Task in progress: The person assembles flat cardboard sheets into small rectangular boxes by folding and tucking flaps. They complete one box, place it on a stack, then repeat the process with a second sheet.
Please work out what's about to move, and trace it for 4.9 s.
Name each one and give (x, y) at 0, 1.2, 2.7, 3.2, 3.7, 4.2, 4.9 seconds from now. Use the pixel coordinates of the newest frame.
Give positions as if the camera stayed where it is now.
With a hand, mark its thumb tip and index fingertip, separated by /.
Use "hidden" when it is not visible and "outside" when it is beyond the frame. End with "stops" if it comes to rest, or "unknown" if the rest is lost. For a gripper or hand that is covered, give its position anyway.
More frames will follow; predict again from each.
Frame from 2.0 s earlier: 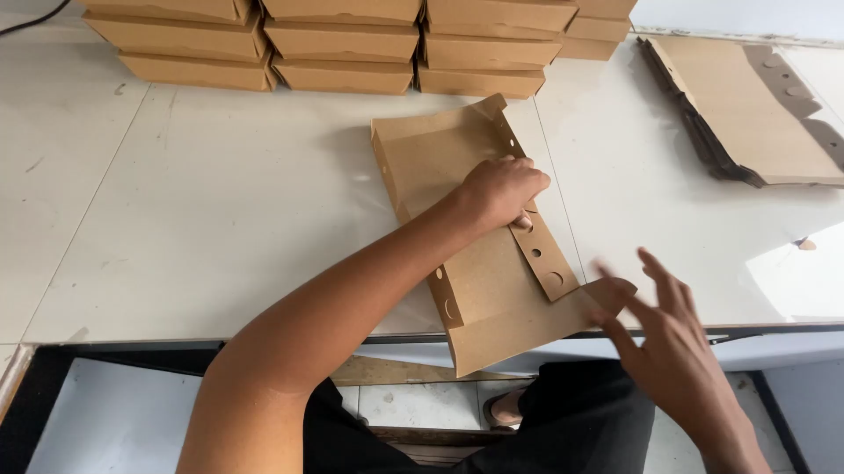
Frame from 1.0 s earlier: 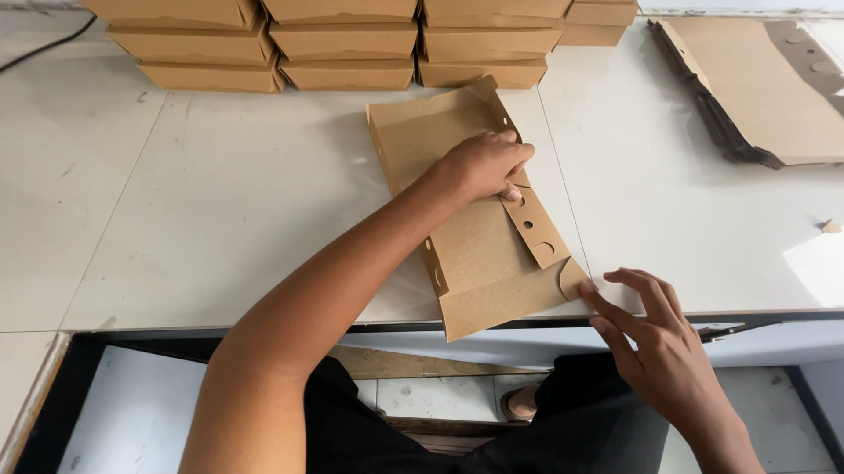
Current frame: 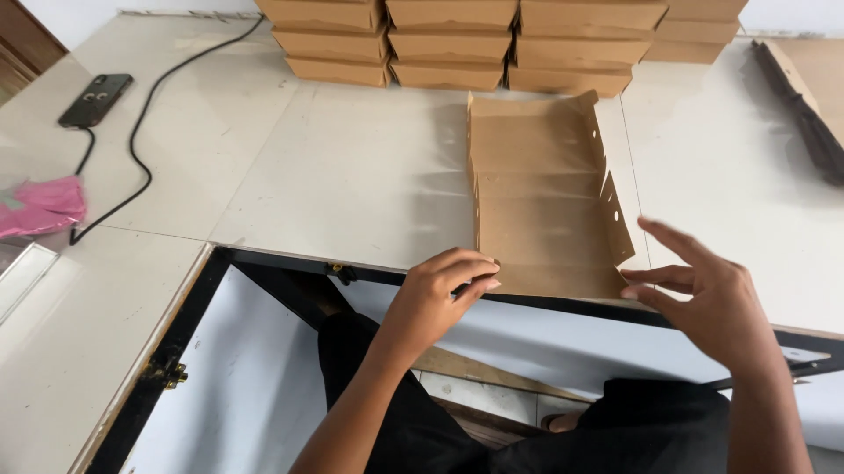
brown cardboard box blank: (545, 198) (547, 181) (542, 173) (537, 165) (522, 171) (513, 188) (509, 225)
left hand: (495, 281)/(498, 270) (464, 203)/(474, 202) (480, 230)/(476, 214) (475, 229)/(477, 203) (619, 255)/(592, 217) (547, 269)/(550, 266) (522, 312)/(549, 288)
right hand: (635, 289)/(643, 222) (474, 251)/(465, 227) (489, 247)/(494, 233) (497, 226)/(488, 209) (597, 207)/(595, 189) (566, 279)/(584, 215) (537, 325)/(579, 282)

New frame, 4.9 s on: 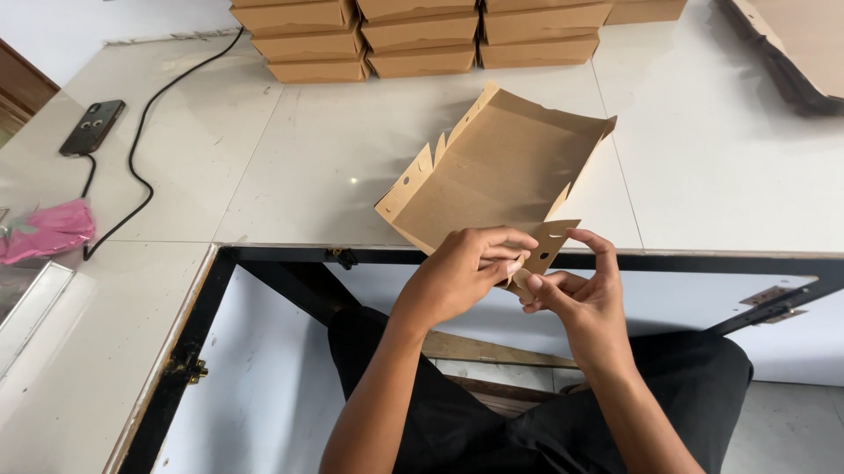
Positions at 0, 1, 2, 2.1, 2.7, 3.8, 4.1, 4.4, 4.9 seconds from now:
brown cardboard box blank: (494, 187) (508, 194) (506, 191) (512, 192) (608, 130) (620, 180) (617, 189) (616, 181) (606, 180)
left hand: (514, 264)/(538, 240) (534, 284)/(563, 265) (434, 199)/(426, 182) (439, 200)/(439, 182) (492, 170)/(499, 176) (506, 178)/(502, 196) (511, 189)/(504, 204) (501, 192)/(495, 205) (491, 191)/(487, 200)
right hand: (532, 279)/(569, 235) (544, 290)/(582, 238) (547, 163)/(531, 140) (452, 151)/(449, 143) (515, 143)/(509, 137) (525, 185)/(527, 172) (539, 183)/(542, 152) (535, 183)/(536, 160) (549, 175)/(537, 164)

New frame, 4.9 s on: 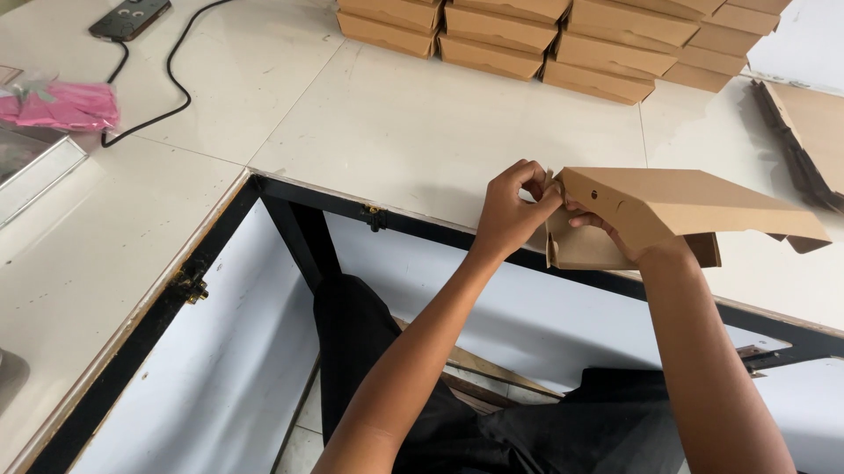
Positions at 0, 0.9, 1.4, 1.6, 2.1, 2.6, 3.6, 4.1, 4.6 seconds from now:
brown cardboard box blank: (653, 211) (646, 218) (650, 214) (654, 209) (651, 212) (653, 204) (650, 193) (621, 165) (566, 172)
left hand: (552, 192)/(546, 199) (556, 180)/(547, 200) (561, 172)/(554, 184) (563, 176)/(564, 191) (567, 181)/(564, 189) (590, 207)/(592, 161) (579, 174)/(564, 175) (564, 131)/(552, 88) (551, 78)/(539, 98)
right hand: (592, 196)/(580, 183) (587, 195)/(568, 196) (588, 247)/(577, 246) (588, 251)/(579, 250) (584, 263)/(580, 261) (563, 194)/(564, 194) (554, 192)/(551, 188) (563, 203)/(557, 195) (602, 194)/(607, 203)

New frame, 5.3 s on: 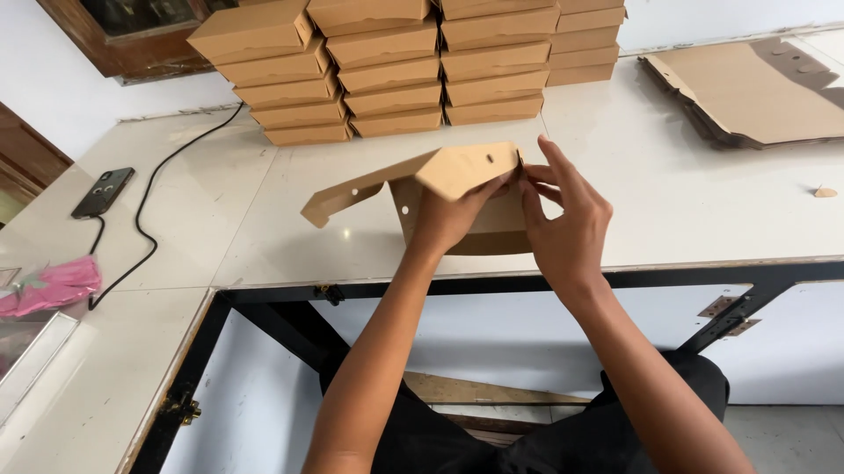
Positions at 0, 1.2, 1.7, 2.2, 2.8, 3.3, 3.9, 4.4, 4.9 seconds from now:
brown cardboard box blank: (455, 191) (456, 192) (465, 183) (489, 186) (471, 184) (465, 183) (470, 189) (479, 189) (501, 186)
left hand: (523, 179)/(514, 180) (504, 205)/(507, 189) (525, 213)/(506, 182) (520, 161)/(520, 159) (517, 179)/(514, 193) (516, 187)/(527, 189) (518, 188)/(536, 183) (517, 187)/(530, 183) (442, 167)/(441, 150)
right hand: (528, 184)/(542, 136) (514, 197)/(539, 190) (543, 195)/(547, 166) (540, 201)/(556, 157) (543, 180)/(541, 170) (531, 194)/(533, 180) (538, 191)/(543, 185) (519, 196)/(536, 187) (574, 156)/(578, 120)

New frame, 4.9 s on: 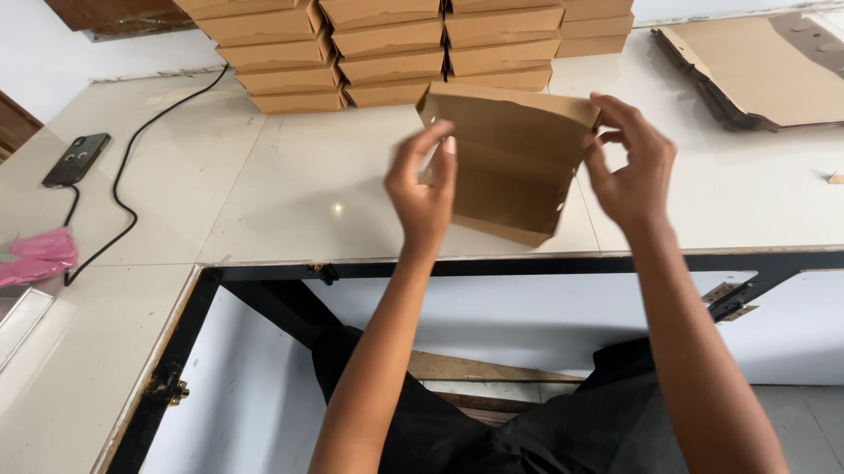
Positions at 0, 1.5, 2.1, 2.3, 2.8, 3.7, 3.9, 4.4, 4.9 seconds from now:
brown cardboard box blank: (508, 165) (546, 165) (538, 165) (540, 165) (548, 173) (537, 167) (541, 167) (529, 167) (528, 168)
left hand: (447, 142)/(446, 124) (461, 154)/(467, 145) (469, 162)/(471, 154) (469, 168)/(463, 163) (482, 180)/(474, 174) (485, 192)/(480, 192) (488, 201)/(485, 190) (481, 194)/(478, 187) (487, 197)/(487, 195)
right hand: (587, 134)/(595, 94) (489, 154)/(503, 158) (490, 160)/(487, 169) (497, 169)/(487, 179) (484, 172)/(485, 172) (496, 179)/(497, 184) (501, 175)/(498, 180) (487, 174)/(487, 179) (498, 178)/(496, 184)

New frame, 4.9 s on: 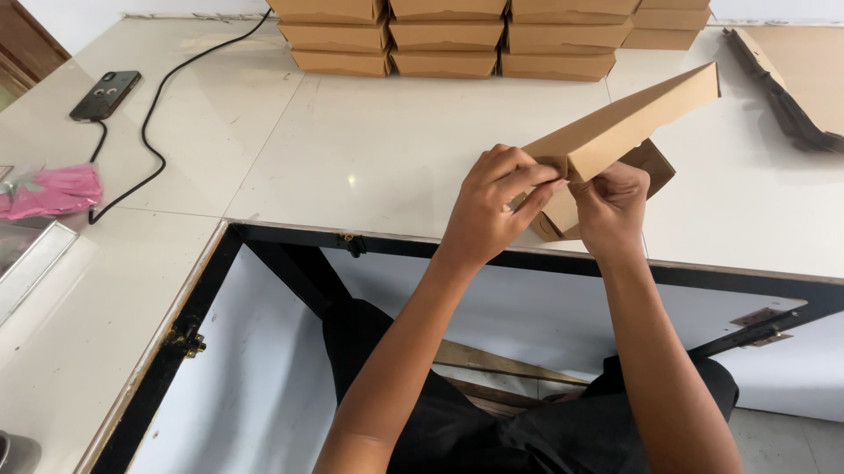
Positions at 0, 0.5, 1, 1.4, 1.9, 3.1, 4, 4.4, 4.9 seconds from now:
brown cardboard box blank: (607, 155) (603, 158) (587, 171) (589, 187) (580, 201) (571, 160) (568, 163) stops
left hand: (559, 182)/(560, 179) (571, 176)/(550, 140) (501, 145)/(505, 113) (495, 144)/(516, 90) (506, 216)/(514, 135) (528, 147)/(501, 101) (520, 144)/(507, 102) (519, 141)/(504, 105) (514, 145)/(505, 109)
right hand: (566, 162)/(561, 169) (564, 169)/(564, 154) (618, 201)/(612, 200) (670, 195)/(663, 203) (664, 196)/(671, 216) (655, 149)/(639, 150) (654, 145)/(623, 163) (647, 157)/(707, 122) (625, 172)/(632, 138)

